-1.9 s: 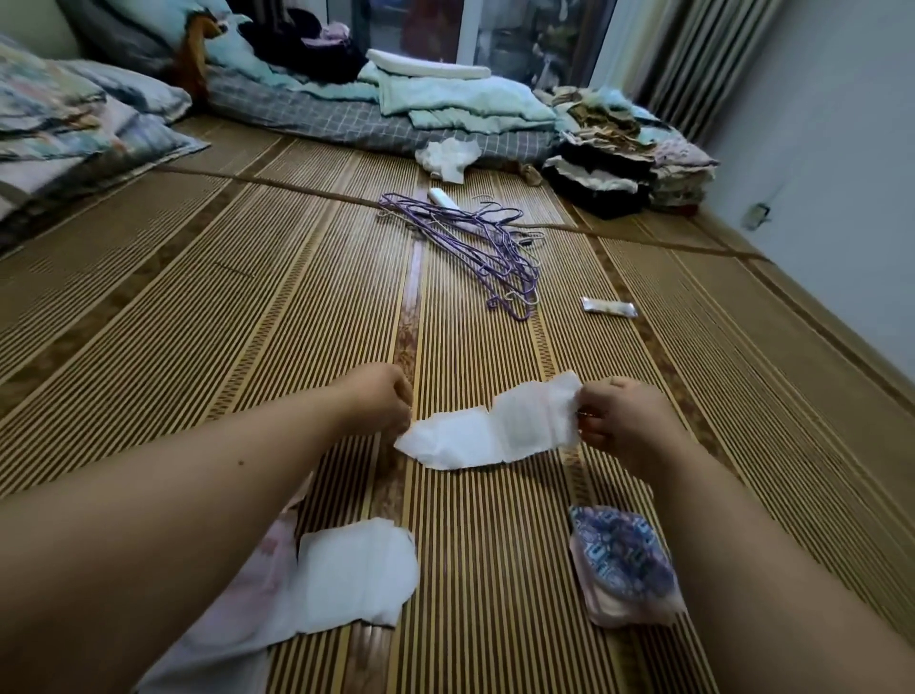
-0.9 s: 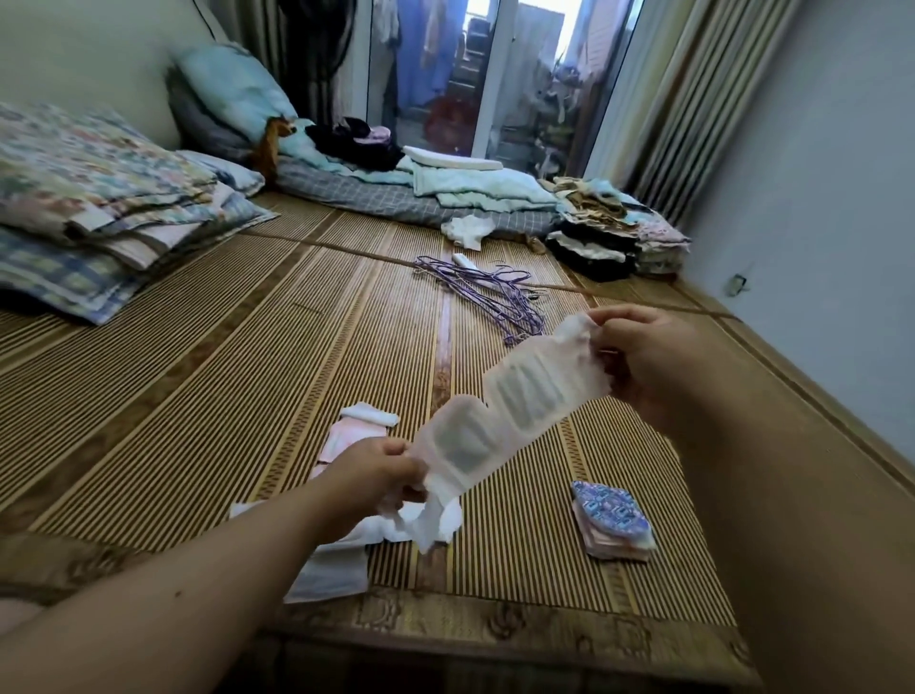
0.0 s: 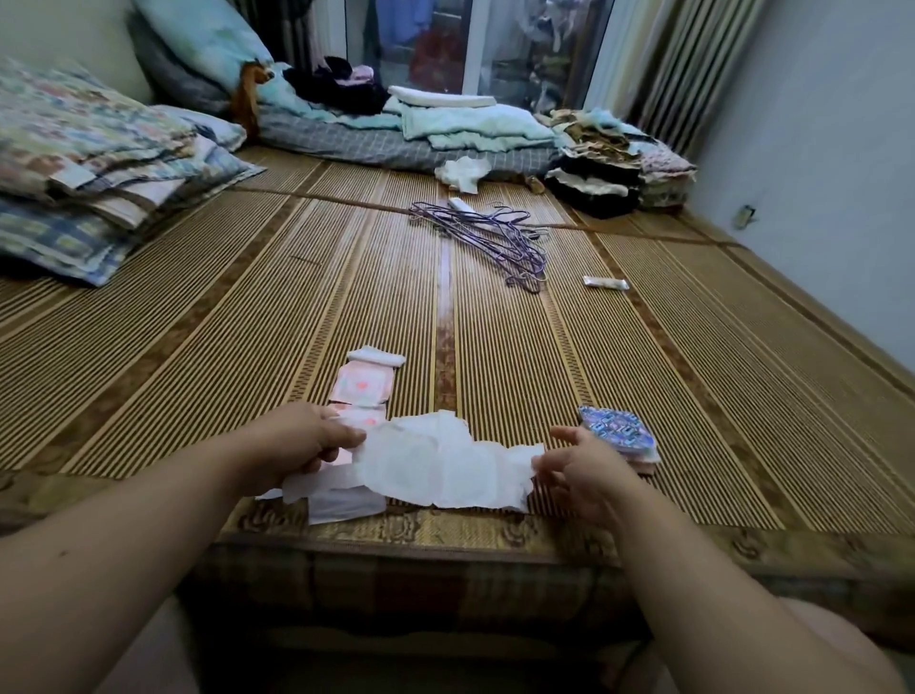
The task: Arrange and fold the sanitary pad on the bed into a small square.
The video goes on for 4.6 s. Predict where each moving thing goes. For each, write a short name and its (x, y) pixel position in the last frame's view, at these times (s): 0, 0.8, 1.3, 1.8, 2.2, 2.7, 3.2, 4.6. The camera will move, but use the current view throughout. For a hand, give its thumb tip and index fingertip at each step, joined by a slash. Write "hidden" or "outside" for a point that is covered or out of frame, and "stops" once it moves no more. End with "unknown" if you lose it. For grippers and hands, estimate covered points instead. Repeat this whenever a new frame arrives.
pink and white sanitary pad: (440, 469) (436, 420) (445, 452) (464, 479) (456, 479) (468, 480) (466, 479) (522, 425)
left hand: (363, 433)/(350, 450) (355, 376)/(349, 395) (346, 425)/(341, 440) (349, 446)/(360, 448) (339, 453)/(348, 441) (438, 443)/(444, 419) (401, 481)/(374, 473) (518, 408)/(498, 368)
right hand: (536, 466)/(542, 435) (526, 409)/(516, 419) (577, 435)/(574, 426) (546, 430)/(546, 437) (499, 451)/(477, 445) (529, 448)/(522, 444) (514, 474)/(537, 477) (541, 401)/(530, 396)

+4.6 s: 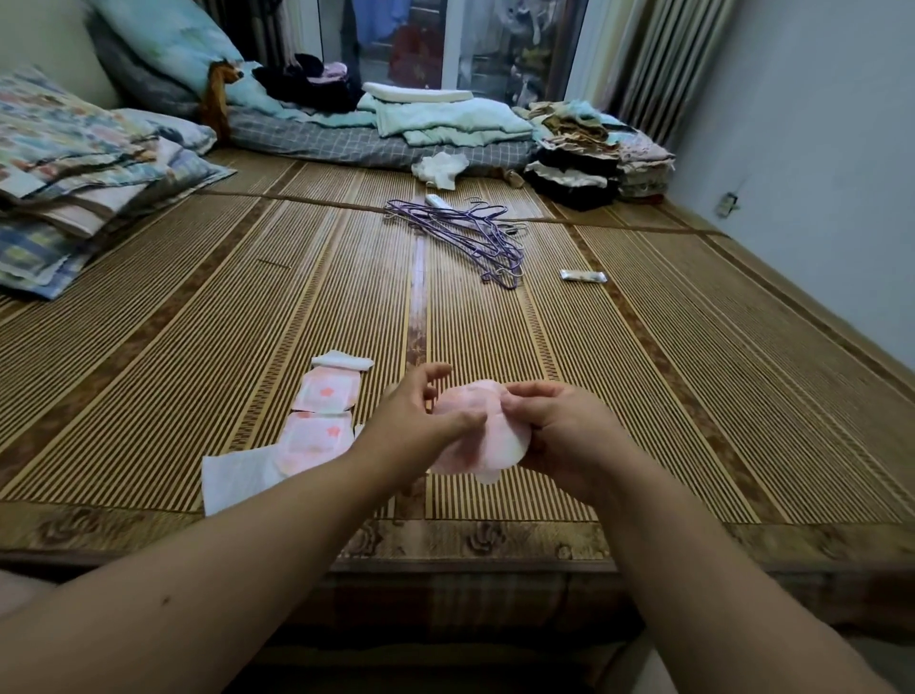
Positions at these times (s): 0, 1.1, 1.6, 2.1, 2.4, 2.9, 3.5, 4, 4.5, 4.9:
pink and white sanitary pad: (482, 429) (599, 426) stops
pink and white sanitary pad: (246, 475) (246, 475) (246, 475) (337, 444) (337, 361) (404, 261) (451, 364) (413, 469) (412, 468) (427, 465)
left hand: (476, 412)/(458, 370) (552, 407)/(554, 397) (344, 448)/(349, 422) (318, 466)/(315, 454) (397, 410)/(381, 331) (450, 419)/(464, 352) (374, 412)/(381, 418) (310, 448)/(309, 457) (339, 433)/(334, 436) (432, 420)/(421, 430)
right hand: (500, 403)/(490, 398) (619, 417)/(637, 405) (401, 433)/(418, 403) (403, 408)/(409, 416) (389, 312)/(398, 308) (460, 171)/(466, 155) (595, 303)/(599, 300) (529, 435)/(532, 423) (450, 419)/(447, 440) (490, 422)/(487, 434)

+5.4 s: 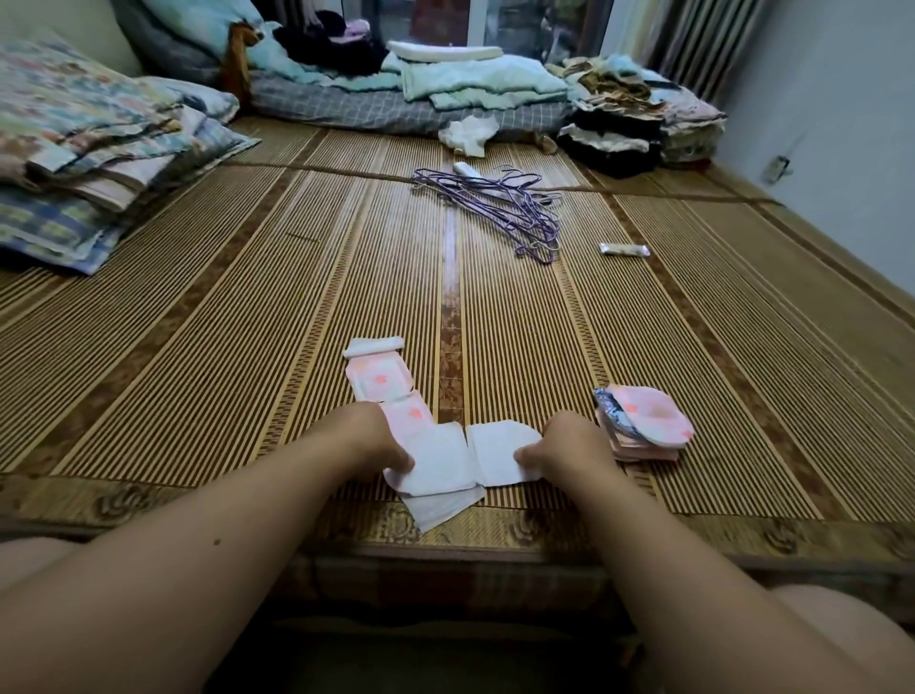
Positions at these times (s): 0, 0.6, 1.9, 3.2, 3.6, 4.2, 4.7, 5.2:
pink and white sanitary pad: (467, 455) (467, 448) (660, 391) (646, 413) stops
pink and white sanitary pad: (392, 399) (392, 399) (392, 399) (392, 399) (387, 398) (427, 344) (415, 448) (410, 447)
left hand: (413, 466)/(384, 454) (427, 439)/(415, 438) (642, 390)/(638, 369) (423, 370)/(418, 337) (369, 348)/(359, 342) (336, 342)/(351, 355) (353, 423)/(354, 434) (307, 421)/(309, 432)
right hand: (517, 453)/(542, 454) (508, 419)/(516, 401) (674, 405)/(668, 392) (443, 445)/(444, 401) (399, 456)/(414, 445) (501, 348)/(478, 356) (528, 423)/(525, 433) (502, 435)/(500, 458)

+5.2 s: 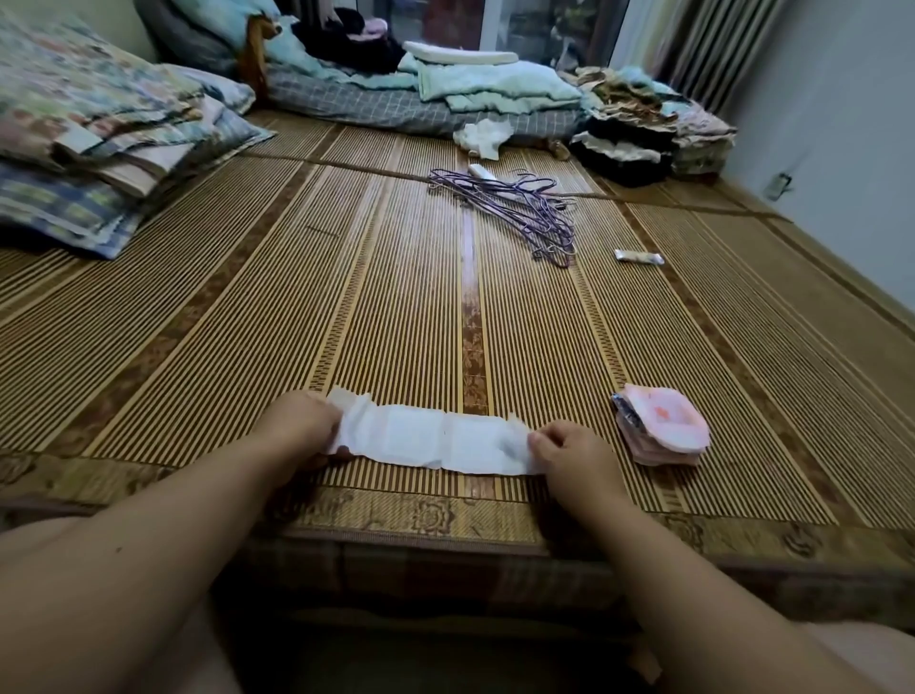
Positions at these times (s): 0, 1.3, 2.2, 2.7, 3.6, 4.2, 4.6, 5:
pink and white sanitary pad: (443, 441) (459, 435) (457, 429) (470, 407) (674, 361) (689, 404) (677, 410) (666, 413)
left hand: (335, 412)/(338, 423) (402, 377)/(400, 390) (394, 416)/(380, 392) (475, 383)/(479, 379) (628, 363)/(620, 353) (653, 399)/(622, 388) (647, 403)/(618, 411) (629, 426)/(625, 408)
right hand: (530, 433)/(527, 455) (536, 421)/(536, 412) (523, 421)/(530, 397) (488, 385)/(486, 390) (655, 399)/(661, 372) (677, 418)/(689, 402) (652, 405)/(666, 419) (640, 410)/(645, 407)

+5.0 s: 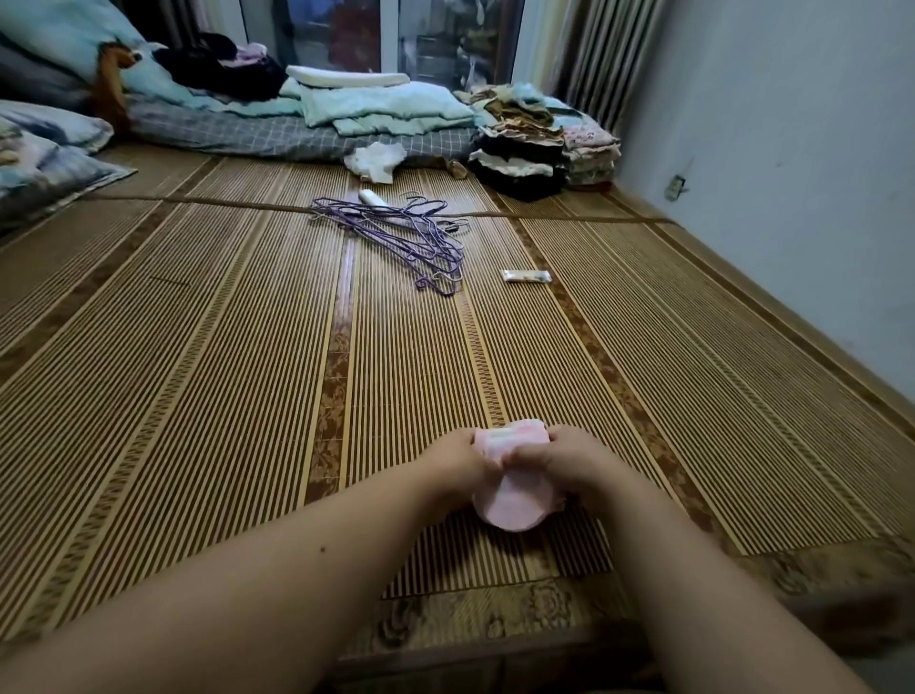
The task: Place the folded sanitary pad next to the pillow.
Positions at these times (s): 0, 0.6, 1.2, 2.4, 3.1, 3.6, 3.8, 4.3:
pink and white sanitary pad: (513, 472) (471, 456) (178, 541) hidden hidden hidden hidden outside
stack of folded blue and pink pads: (515, 484) (464, 466) (79, 613) hidden hidden hidden hidden outside
left hand: (495, 480)/(496, 455) (461, 473)/(434, 410) (159, 567)/(185, 453) unknown
right hand: (503, 460)/(517, 451) (453, 452)/(483, 414) (148, 550)/(200, 455) unknown

